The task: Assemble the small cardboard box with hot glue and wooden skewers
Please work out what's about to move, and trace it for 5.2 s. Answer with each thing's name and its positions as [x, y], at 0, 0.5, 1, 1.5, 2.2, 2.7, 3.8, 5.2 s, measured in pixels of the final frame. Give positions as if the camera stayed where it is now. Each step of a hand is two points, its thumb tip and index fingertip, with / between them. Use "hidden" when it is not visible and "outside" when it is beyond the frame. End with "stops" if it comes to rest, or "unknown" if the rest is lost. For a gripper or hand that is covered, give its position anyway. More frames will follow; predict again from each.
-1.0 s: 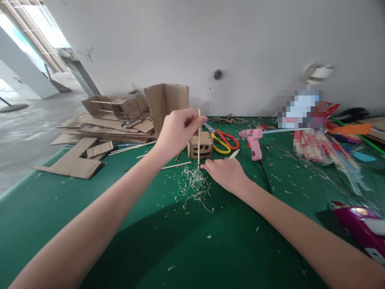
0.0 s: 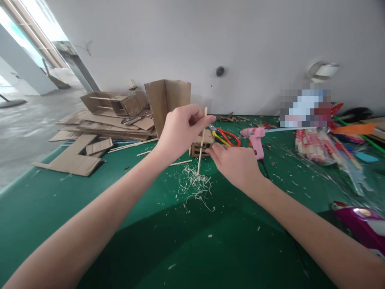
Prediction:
slim craft knife: [208, 151] [209, 150] [235, 156] [234, 157] [234, 156] [235, 156] [211, 146] [208, 153]
left hand: [212, 119]/[199, 131] [214, 120]/[200, 131] [212, 119]/[198, 130] [212, 120]/[199, 130] [209, 119]/[198, 131] [208, 118]/[199, 132] [210, 118]/[207, 132] [212, 120]/[202, 134]
right hand: [210, 149]/[217, 151] [210, 154]/[217, 158] [206, 161]/[215, 166] [205, 167]/[215, 171] [206, 163]/[216, 168] [205, 166]/[215, 169] [213, 146]/[218, 150] [209, 154]/[216, 157]

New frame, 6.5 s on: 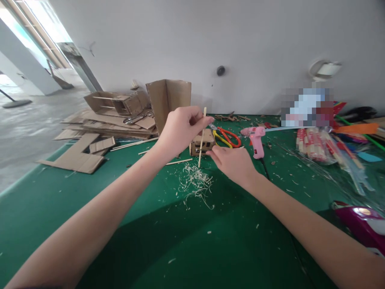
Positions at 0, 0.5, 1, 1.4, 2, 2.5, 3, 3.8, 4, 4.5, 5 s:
wooden skewer stick: [202, 138] [202, 137] [201, 136] [202, 136] [203, 132] [202, 133] [203, 134] [201, 130] [201, 130] [201, 136] [202, 137]
slim craft knife: [208, 150] [207, 148] [209, 147] [239, 150] [236, 151] stops
left hand: [210, 119]/[199, 131] [211, 119]/[197, 131] [209, 118]/[199, 130] [211, 119]/[201, 129] [213, 118]/[202, 128] [207, 123]/[204, 134] [206, 124]/[206, 136] [205, 121]/[202, 132] [205, 120]/[202, 134] stops

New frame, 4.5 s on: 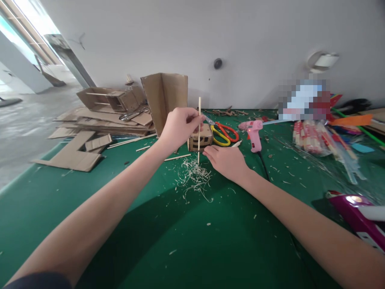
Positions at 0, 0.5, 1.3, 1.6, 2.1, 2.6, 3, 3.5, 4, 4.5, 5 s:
right hand: [206, 152]/[209, 155] [205, 155]/[209, 157] [209, 162]/[209, 165] [208, 164]/[212, 168] [204, 160]/[210, 162] [206, 153]/[210, 156] [208, 149]/[210, 151] [205, 156]/[211, 159] [207, 152]/[211, 155] [209, 149]/[213, 152] [207, 152]/[212, 155]

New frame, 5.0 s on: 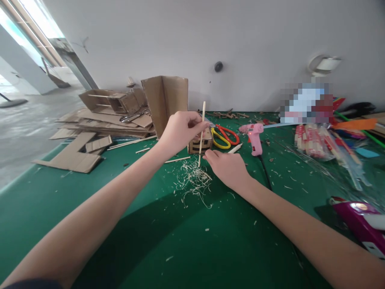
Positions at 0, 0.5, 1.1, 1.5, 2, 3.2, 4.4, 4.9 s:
right hand: [206, 155]/[211, 158] [205, 158]/[211, 161] [206, 155]/[211, 157] [208, 161]/[214, 163] [206, 157]/[210, 159] [202, 155]/[206, 155] [206, 150]/[206, 151] [210, 148]/[208, 147]

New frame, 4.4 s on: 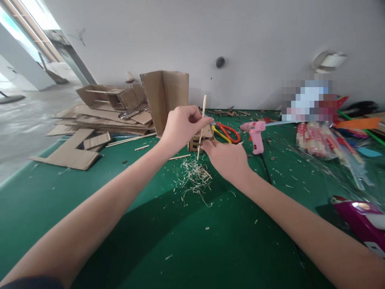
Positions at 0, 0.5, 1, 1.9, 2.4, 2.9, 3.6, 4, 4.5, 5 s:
slim craft knife: [239, 144] [240, 143] [207, 138] [239, 145] [207, 140] [241, 142] [237, 145] [234, 148] [237, 145] [238, 145]
left hand: [211, 119]/[199, 127] [212, 119]/[200, 127] [214, 120]/[203, 129] [215, 119]/[203, 128] [213, 120]/[202, 129] [211, 119]/[201, 129] [206, 120]/[201, 134] [207, 121]/[203, 133] [209, 134]/[202, 139] [208, 132]/[201, 141]
right hand: [206, 147]/[206, 148] [211, 145]/[209, 144] [213, 140]/[212, 139] [205, 151]/[208, 153] [211, 144]/[210, 144] [209, 146]/[210, 147] [208, 154]/[208, 154] [202, 164]/[209, 165] [206, 152]/[212, 155] [204, 158]/[210, 158]

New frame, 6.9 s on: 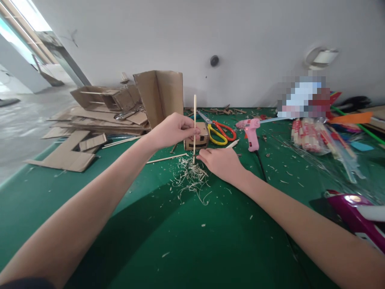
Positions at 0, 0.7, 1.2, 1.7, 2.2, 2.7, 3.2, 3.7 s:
left hand: [200, 131]/[197, 139] [198, 131]/[196, 138] [197, 130]/[193, 138] [196, 130]/[190, 137] [195, 130]/[188, 137] stops

